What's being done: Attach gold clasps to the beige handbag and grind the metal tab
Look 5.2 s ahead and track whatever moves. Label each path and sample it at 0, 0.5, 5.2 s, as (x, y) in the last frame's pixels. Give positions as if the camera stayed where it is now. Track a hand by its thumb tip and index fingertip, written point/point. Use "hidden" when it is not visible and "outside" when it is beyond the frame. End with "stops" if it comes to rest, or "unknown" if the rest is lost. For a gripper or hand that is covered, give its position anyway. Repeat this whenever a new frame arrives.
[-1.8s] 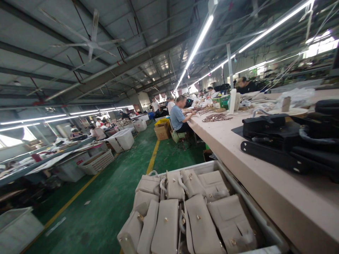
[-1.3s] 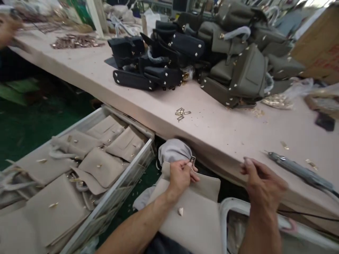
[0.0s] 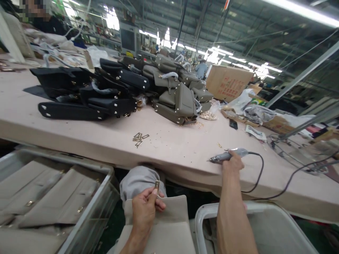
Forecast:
gray corded rotary tool: (229, 156) (224, 157) (208, 131)
beige handbag: (164, 229) (167, 231) (169, 201)
right hand: (230, 150)/(234, 152) (225, 147)/(227, 149) (208, 126)/(211, 127)

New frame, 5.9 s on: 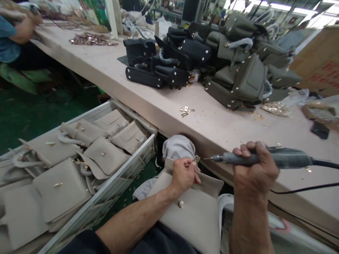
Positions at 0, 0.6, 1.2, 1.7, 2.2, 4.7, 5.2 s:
gray corded rotary tool: (265, 158) (255, 167) (246, 160) (253, 161) hidden (261, 122) (260, 122)
beige handbag: (188, 208) (187, 214) (188, 215) (190, 214) (192, 192) hidden hidden
left hand: (197, 163)/(200, 169) (197, 167)/(200, 174) (200, 169)/(202, 177) (201, 167)/(202, 174) (200, 165)/(199, 167) unknown
right hand: (257, 145)/(260, 150) (237, 151)/(243, 154) (208, 155)/(215, 157) (220, 157)/(226, 158) unknown

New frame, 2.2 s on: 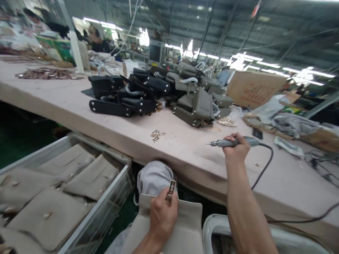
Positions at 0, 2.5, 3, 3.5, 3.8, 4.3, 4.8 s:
beige handbag: (172, 229) hidden hidden hidden (178, 196) stops
gold metal clasp tab: (172, 188) hidden hidden hidden (174, 180) stops

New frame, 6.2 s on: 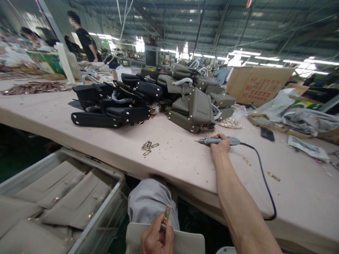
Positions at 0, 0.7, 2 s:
gray corded rotary tool: (220, 142) (229, 167) outside
beige handbag: (172, 242) outside outside
gold metal clasp tab: (167, 212) (172, 218) (167, 225)
left hand: (168, 222)/(166, 213) (172, 227)/(178, 238) (167, 238)/(174, 244)
right hand: (218, 135)/(223, 137) (230, 159)/(234, 159) outside/(189, 250)

